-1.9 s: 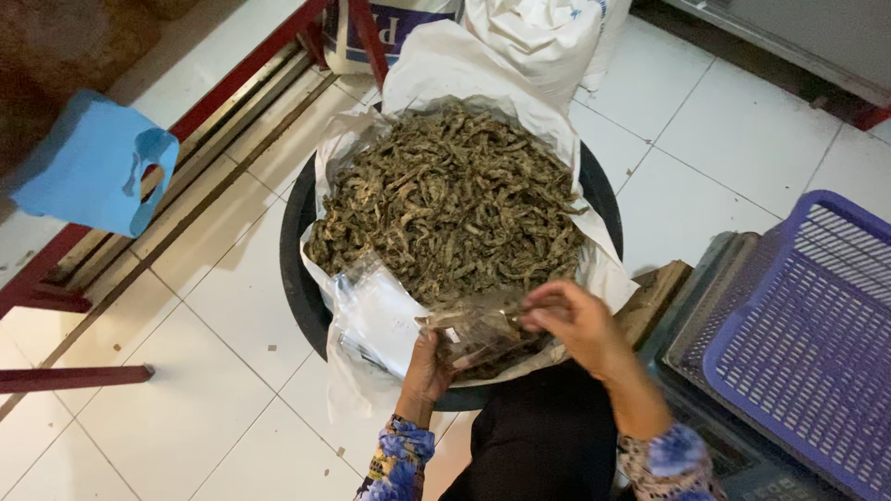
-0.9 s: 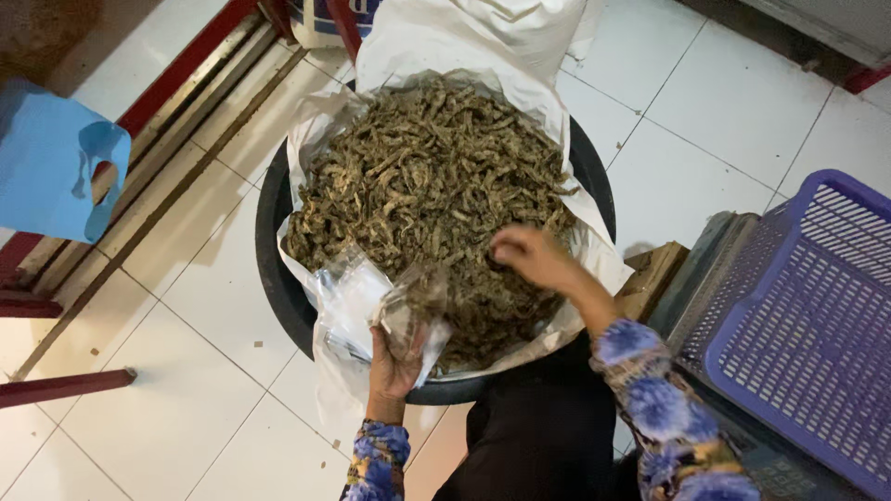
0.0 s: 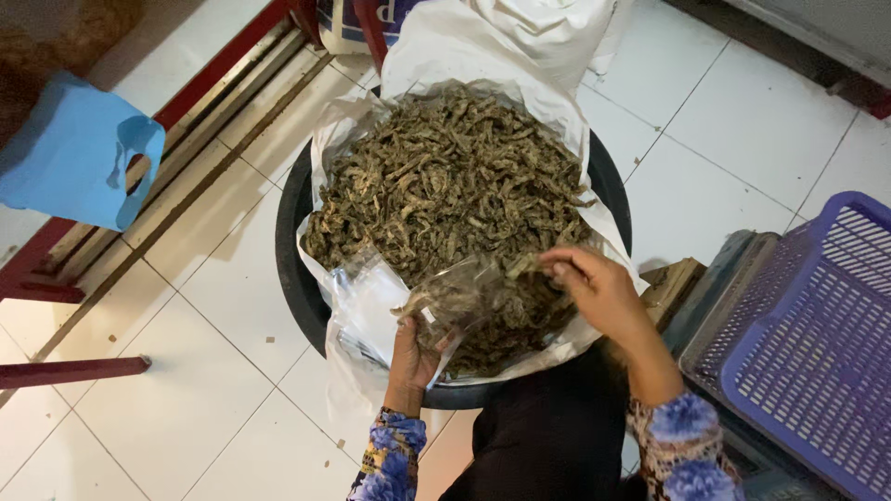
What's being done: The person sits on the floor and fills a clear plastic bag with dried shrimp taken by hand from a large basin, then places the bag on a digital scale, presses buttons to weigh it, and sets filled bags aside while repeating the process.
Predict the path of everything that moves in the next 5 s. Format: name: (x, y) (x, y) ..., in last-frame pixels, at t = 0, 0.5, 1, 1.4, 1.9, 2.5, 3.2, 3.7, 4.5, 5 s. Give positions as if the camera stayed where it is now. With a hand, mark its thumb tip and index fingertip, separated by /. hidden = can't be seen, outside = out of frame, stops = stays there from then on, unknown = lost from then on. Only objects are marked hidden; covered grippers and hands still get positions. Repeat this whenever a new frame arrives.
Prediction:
clear plastic bag of dried shrimp: (452, 298) (471, 313) (556, 332) outside outside (870, 443) (870, 443) (870, 443) (870, 443) outside
left hand: (405, 317)/(421, 303) (429, 318)/(448, 301) (489, 323)/(551, 306) (661, 394)/(710, 438) (566, 370)/(618, 395) (572, 377)/(626, 400) (572, 380)/(629, 405) (571, 381)/(630, 406) (569, 387)/(627, 414) (572, 380)/(627, 404)
right hand: (555, 271)/(544, 258) (515, 318)/(513, 306) (702, 405)/(676, 356) outside outside outside outside outside outside outside

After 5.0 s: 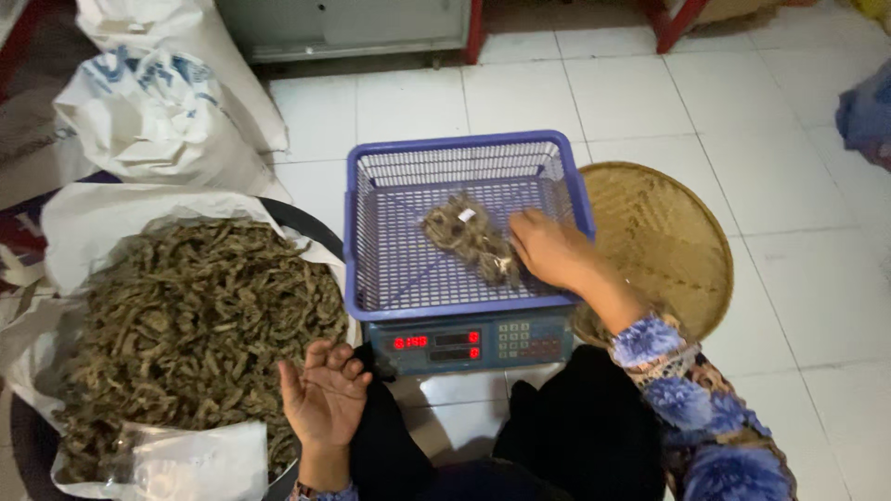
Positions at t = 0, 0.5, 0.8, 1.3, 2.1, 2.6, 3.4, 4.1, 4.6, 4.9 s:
clear plastic bag of dried shrimp: (473, 239) (675, 204) (718, 248) (606, 284) hidden hidden hidden hidden hidden hidden
clear plastic bag with small white label: hidden hidden hidden hidden hidden hidden hidden (204, 453) (258, 448) (267, 458)
left hand: (280, 363)/(325, 345) (265, 374)/(309, 356) (256, 370)/(300, 349) (252, 366)/(309, 342) (203, 417)/(220, 404) (267, 435)/(224, 425) (256, 436)/(251, 448) (212, 445)/(214, 461) (239, 463)/(261, 448) (269, 465)/(277, 462)
right hand: (515, 241)/(516, 231) (769, 155)/(768, 156) (784, 232)/(784, 240) (621, 293)/(621, 287) (631, 280)/(638, 275) (579, 267)/(583, 262) (503, 308)/(506, 308) (469, 324)/(468, 317) (264, 497)/(255, 491) outside

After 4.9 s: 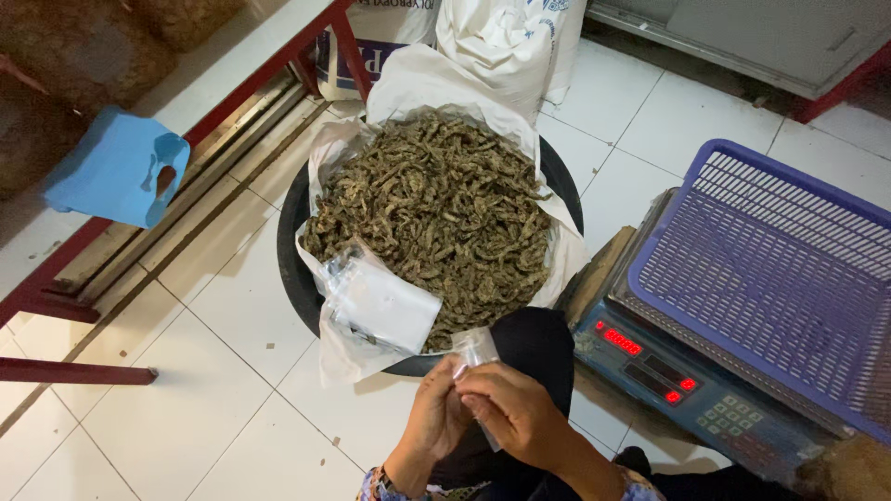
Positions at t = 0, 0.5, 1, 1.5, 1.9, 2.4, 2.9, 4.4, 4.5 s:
clear plastic bag with small white label: (476, 365) (446, 326) (449, 344) (444, 303) (445, 354) (414, 379) (433, 372) (418, 249) (408, 249)
left hand: (455, 365)/(463, 368) (441, 348)/(434, 350) (468, 377)/(460, 367) (477, 398)/(468, 390) (471, 433)/(463, 411) (350, 375)/(383, 340) (374, 344)/(385, 302) (352, 223)/(402, 205) (344, 228)/(393, 208)
right hand: (467, 401)/(462, 388) (463, 419)/(457, 394) (477, 375)/(463, 336) (472, 369)/(456, 328) (444, 383)/(433, 333) (442, 421)/(404, 386) (437, 400)/(408, 362) (452, 285)/(450, 262) (447, 292)/(446, 271)

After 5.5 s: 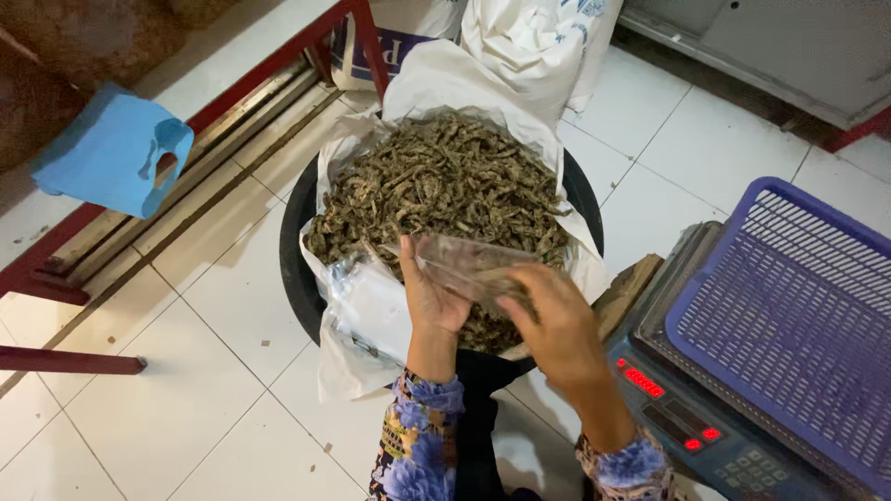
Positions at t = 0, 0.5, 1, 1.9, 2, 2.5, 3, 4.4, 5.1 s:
clear plastic bag with small white label: (471, 270) (414, 257) (401, 254) (394, 259) (396, 257) (355, 270) (344, 284) (378, 269) (427, 266)
left hand: (398, 241)/(443, 234) (317, 249)/(367, 228) (305, 255)/(353, 236) (300, 278)/(341, 246) (299, 277)/(344, 245) (280, 293)/(326, 261) (272, 307)/(313, 271) (302, 284)/(349, 258) (342, 265)/(391, 240)
right hand: (509, 299)/(520, 271) (508, 271)/(509, 263) (495, 259)/(498, 255) (531, 271)/(539, 267) (511, 276)/(517, 269) (407, 281)/(399, 258) (444, 239)/(445, 219) (448, 280)/(440, 257) (534, 276)/(535, 252)

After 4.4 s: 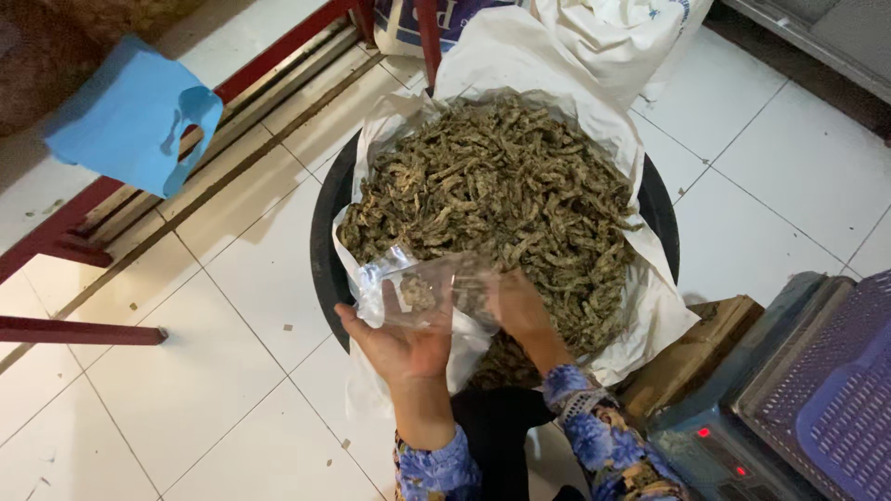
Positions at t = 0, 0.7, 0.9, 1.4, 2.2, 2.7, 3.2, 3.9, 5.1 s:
clear plastic bag with small white label: (425, 292) (484, 297) (510, 305) (546, 352) (567, 379) (473, 292) (449, 288) (456, 293) (509, 339)
few dried shrimp pieces: hidden (588, 301) (675, 346) (624, 459) hidden hidden hidden hidden hidden
dried shrimp piece: hidden hidden hidden hidden hidden hidden hidden (571, 299) (571, 361)
left hand: (337, 307)/(390, 273) (386, 291)/(442, 257) (407, 300)/(463, 265) (447, 322)/(495, 288) (489, 335)/(535, 299) (381, 282)/(439, 246) (361, 284)/(413, 244) (351, 291)/(402, 247) (407, 328)/(429, 273)
right hand: (493, 294)/(485, 267) (607, 316)/(609, 286) (688, 387)/(701, 342) (658, 495)/(662, 457) (581, 437)/(576, 389) (610, 385)/(586, 348) (473, 293)/(477, 246) (615, 320)/(619, 306) (621, 373)/(629, 360)

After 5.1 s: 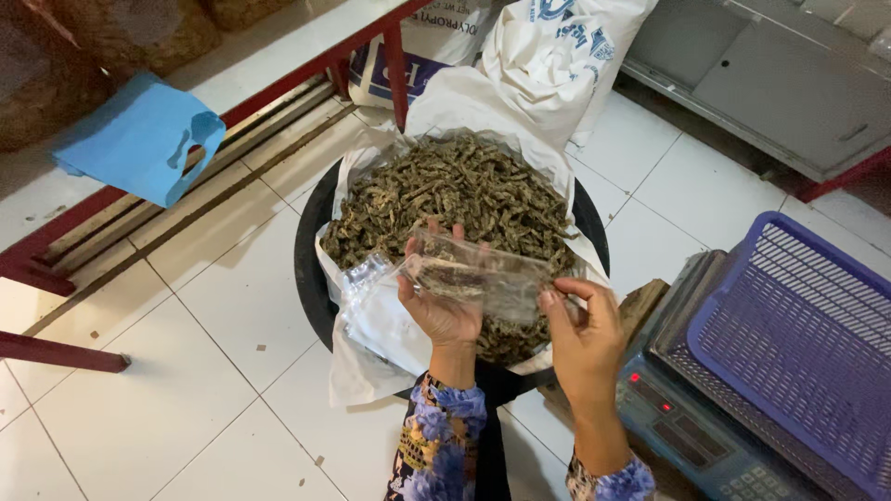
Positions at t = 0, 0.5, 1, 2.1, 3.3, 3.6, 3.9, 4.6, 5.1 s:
clear plastic bag with small white label: (476, 278) (471, 269) (415, 261) (471, 276) (407, 277) (426, 270) (472, 278) (423, 278) (394, 287)
dried shrimp piece: hidden hidden hidden hidden hidden (513, 258) (579, 321) hidden hidden
left hand: (398, 276)/(413, 239) (397, 264)/(422, 230) (335, 271)/(374, 229) (377, 283)/(406, 234) (325, 281)/(364, 241) (336, 277)/(370, 237) (383, 271)/(413, 237) (336, 292)/(373, 249) (314, 292)/(355, 250)
right hand: (557, 292)/(562, 283) (501, 279)/(498, 261) (528, 234)/(520, 225) (588, 321)/(607, 318) (480, 272)/(482, 256) (519, 271)/(527, 253) (608, 336)/(608, 315) (561, 258)/(548, 246) (458, 258)/(477, 249)

